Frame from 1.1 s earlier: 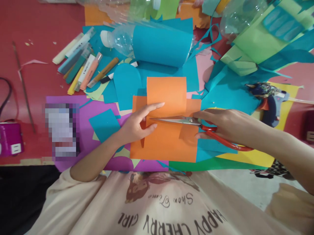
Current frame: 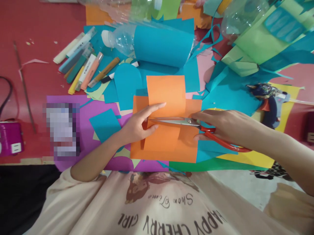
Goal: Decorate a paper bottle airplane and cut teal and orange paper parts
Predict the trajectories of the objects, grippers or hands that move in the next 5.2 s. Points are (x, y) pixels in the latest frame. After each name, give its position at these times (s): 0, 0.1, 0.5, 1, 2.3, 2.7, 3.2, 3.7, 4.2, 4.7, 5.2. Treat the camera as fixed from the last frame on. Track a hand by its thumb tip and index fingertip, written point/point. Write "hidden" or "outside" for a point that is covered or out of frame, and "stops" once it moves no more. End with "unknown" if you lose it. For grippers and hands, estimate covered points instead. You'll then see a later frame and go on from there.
scissors with red and yellow handles: (196, 123) (195, 123) (195, 123) (211, 112) (217, 108) stops
small orange paper piece: (165, 113) (165, 112) (165, 113) (154, 98) (162, 109) (164, 115) (164, 120) (164, 120) (165, 123) stops
left hand: (156, 125)/(166, 105) (156, 125)/(166, 105) (156, 125)/(166, 105) (149, 111)/(153, 93) (153, 100)/(152, 91) (159, 108)/(159, 107) (162, 110)/(165, 108) (160, 110)/(165, 110) (167, 116)/(166, 110) (166, 116)/(166, 113) (166, 115)/(165, 114)
right hand: (190, 135)/(190, 122) (188, 134)/(189, 123) (189, 132)/(188, 122) (211, 119)/(209, 114) (172, 108)/(178, 105) (171, 107)/(170, 107) (171, 109)/(165, 108) (172, 107)/(164, 108) (167, 113)/(164, 112) (167, 113)/(164, 115) (168, 114)/(165, 116)

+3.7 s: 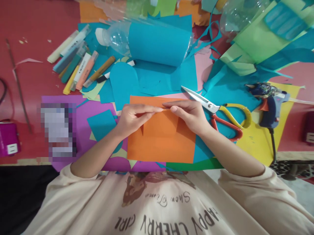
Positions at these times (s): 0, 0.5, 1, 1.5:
left hand: (156, 111)/(161, 111) (163, 117)/(162, 110) stops
right hand: (168, 108)/(160, 108) (163, 114)/(160, 113) (163, 114)/(161, 115) (164, 115)/(161, 116)

